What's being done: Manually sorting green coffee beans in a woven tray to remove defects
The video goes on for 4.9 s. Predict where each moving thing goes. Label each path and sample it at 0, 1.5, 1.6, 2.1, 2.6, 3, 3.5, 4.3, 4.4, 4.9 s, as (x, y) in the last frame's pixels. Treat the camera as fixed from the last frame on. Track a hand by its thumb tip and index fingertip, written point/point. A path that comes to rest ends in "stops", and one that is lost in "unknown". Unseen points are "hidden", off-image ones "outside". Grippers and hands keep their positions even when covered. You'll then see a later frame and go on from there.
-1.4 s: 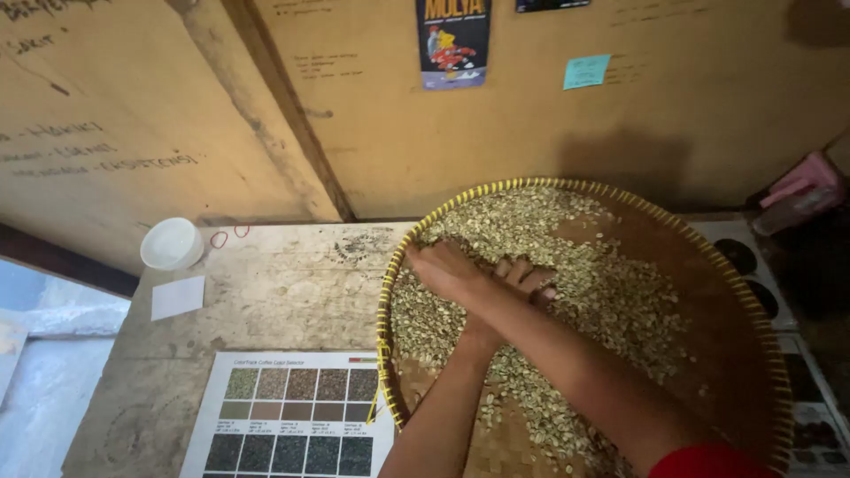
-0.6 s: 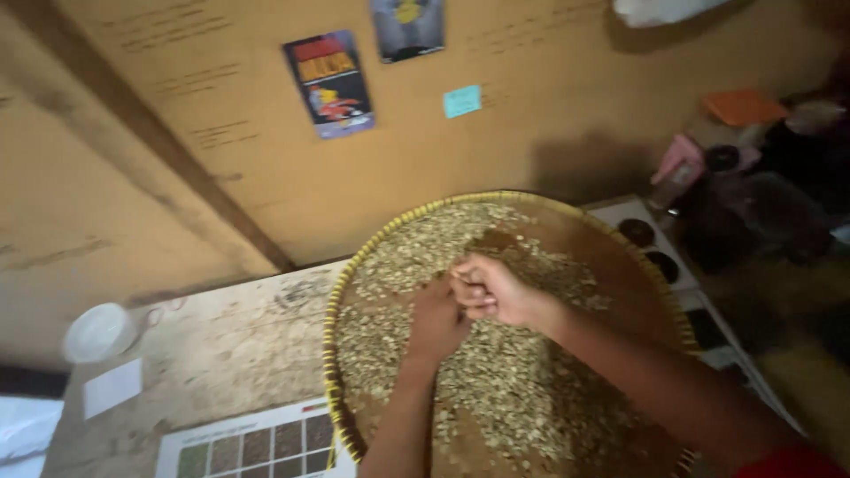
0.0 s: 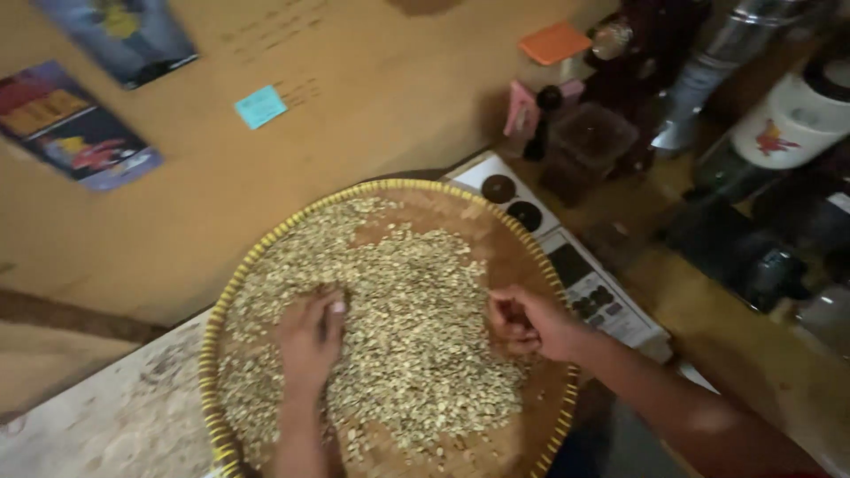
pile of green coffee beans: (379, 325) (367, 330) (367, 336) (388, 328) (387, 323) (384, 330) (374, 321) (367, 319) (367, 311) (366, 322)
left hand: (340, 303)/(337, 293) (401, 370)/(392, 325) (350, 379)/(331, 342) (350, 376)/(322, 347) (403, 374)/(377, 321) (324, 308)/(294, 287) (345, 318)/(354, 316) (302, 312)/(299, 302) (302, 313)/(298, 302) (293, 308)/(282, 300)
right hand: (495, 291)/(496, 322) (487, 369)/(474, 358) (494, 366)/(479, 357) (555, 310)/(547, 305) (565, 328)/(554, 325) (545, 353)/(535, 350) (480, 415)/(459, 396) outside/(343, 470) outside/(354, 454) (392, 372)/(380, 347)

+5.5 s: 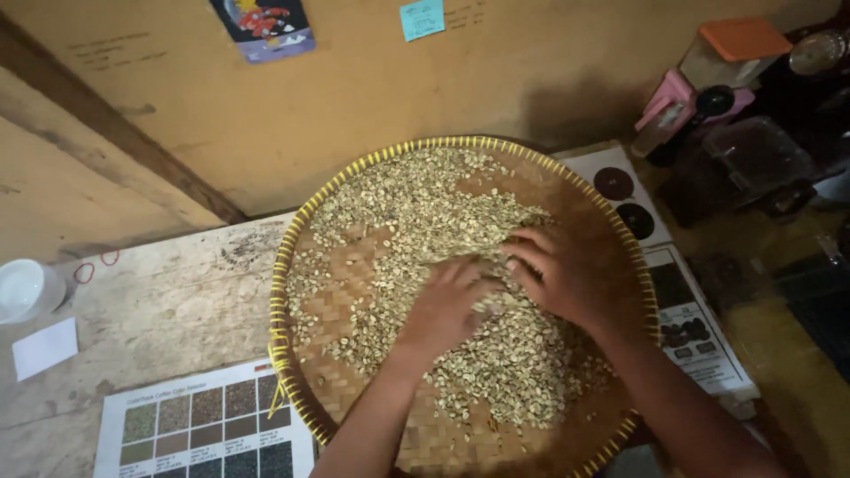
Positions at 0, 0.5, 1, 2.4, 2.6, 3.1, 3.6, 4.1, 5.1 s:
left hand: (482, 320)/(500, 290) (481, 291)/(481, 262) (442, 269)/(445, 248) (427, 261)/(427, 239) (420, 256)/(418, 235) (407, 255)/(392, 230) (437, 266)/(433, 237) (398, 268)/(404, 250) (484, 282)/(474, 249)
right hand: (508, 260)/(501, 247) (498, 275)/(492, 259) (452, 378)/(446, 384) (488, 380)/(473, 367) (495, 374)/(482, 362) (477, 342)/(462, 326) (496, 354)/(485, 341) (527, 315)/(518, 300) (535, 238)/(533, 224)

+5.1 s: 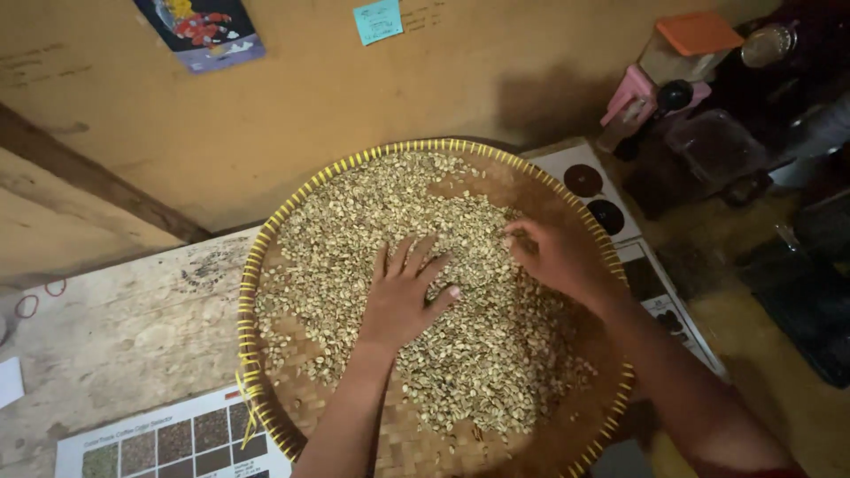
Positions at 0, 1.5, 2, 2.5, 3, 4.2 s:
left hand: (462, 289)/(451, 256) (361, 259)/(363, 245) (357, 250)/(351, 236) (351, 248)/(347, 231) stops
right hand: (511, 243)/(508, 228) (425, 367)/(411, 356) (446, 360)/(434, 350) (439, 352)/(439, 351) (428, 360)/(430, 356) (442, 335)/(431, 337)

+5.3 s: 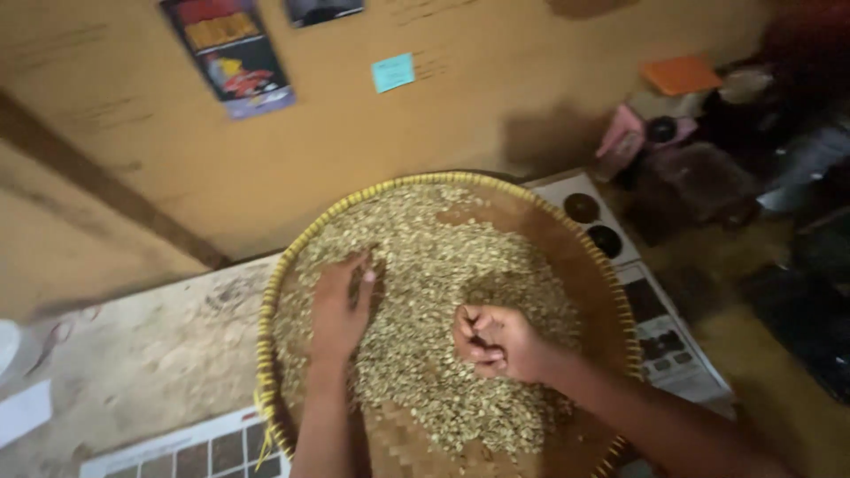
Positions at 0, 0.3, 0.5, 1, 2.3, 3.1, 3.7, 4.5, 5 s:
pile of green coffee beans: (438, 312) (438, 312) (438, 312) (438, 312) (439, 309) (447, 300) (449, 283) (454, 288) (448, 299)
left hand: (367, 271)/(366, 250) (372, 279)/(370, 259) (370, 283)/(366, 262) (371, 284)/(368, 264) (361, 280)/(358, 259) (352, 278)/(349, 256) (333, 276)/(324, 255) (333, 282)/(324, 266) (377, 286)/(369, 267)
right hand: (477, 325)/(468, 329) (506, 316)/(528, 347) (612, 278)/(595, 280) (714, 235)/(713, 236) (445, 381)/(427, 359) outside/(385, 475) (388, 333)/(382, 310) (336, 318)/(337, 294) (425, 350)/(417, 326)

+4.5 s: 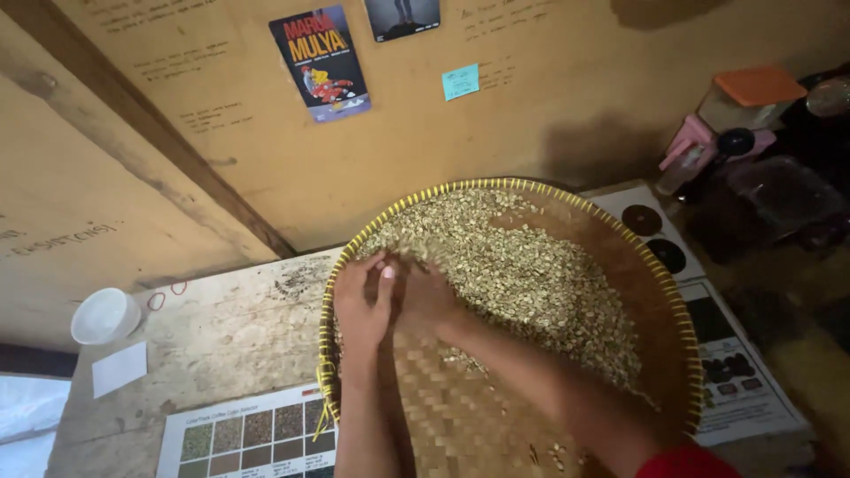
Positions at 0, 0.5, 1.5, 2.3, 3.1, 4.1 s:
pile of green coffee beans: (505, 285) (499, 295) (492, 299) (483, 299) (486, 304) (488, 295)
left hand: (392, 270)/(385, 254) (431, 278)/(425, 260) (550, 340)/(552, 316) (572, 388)/(580, 367) (458, 296)/(451, 275) (423, 285)/(421, 275)
right hand: (390, 306)/(392, 284) (474, 343)/(467, 319) (554, 309)/(542, 300) (576, 316)/(558, 300) (508, 322)/(501, 296) (477, 380)/(463, 365)

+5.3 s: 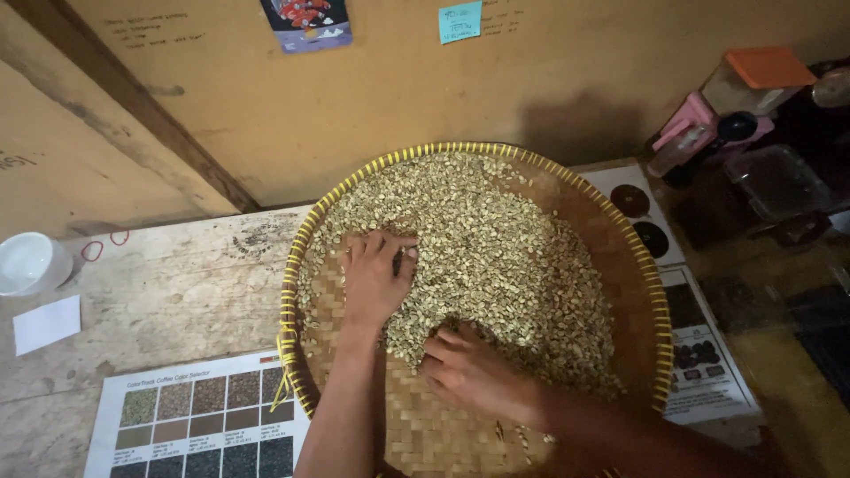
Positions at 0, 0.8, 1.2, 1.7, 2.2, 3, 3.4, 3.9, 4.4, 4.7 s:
left hand: (413, 255)/(415, 241) (413, 255)/(414, 241) (412, 254)/(414, 243) (411, 253)/(415, 242) (415, 253)/(417, 243) (473, 297)/(480, 276) (474, 292)/(476, 271) (472, 285)/(474, 265) (469, 281)/(472, 265) (467, 278)/(469, 264)
right hand: (424, 376)/(432, 372) (441, 375)/(435, 380) (432, 366)/(427, 362) (429, 369)/(428, 359) (471, 318)/(471, 332) (472, 352)/(466, 351) (473, 354)/(469, 354) (487, 326)/(479, 331) (477, 341)/(471, 355) (476, 320)/(481, 352)

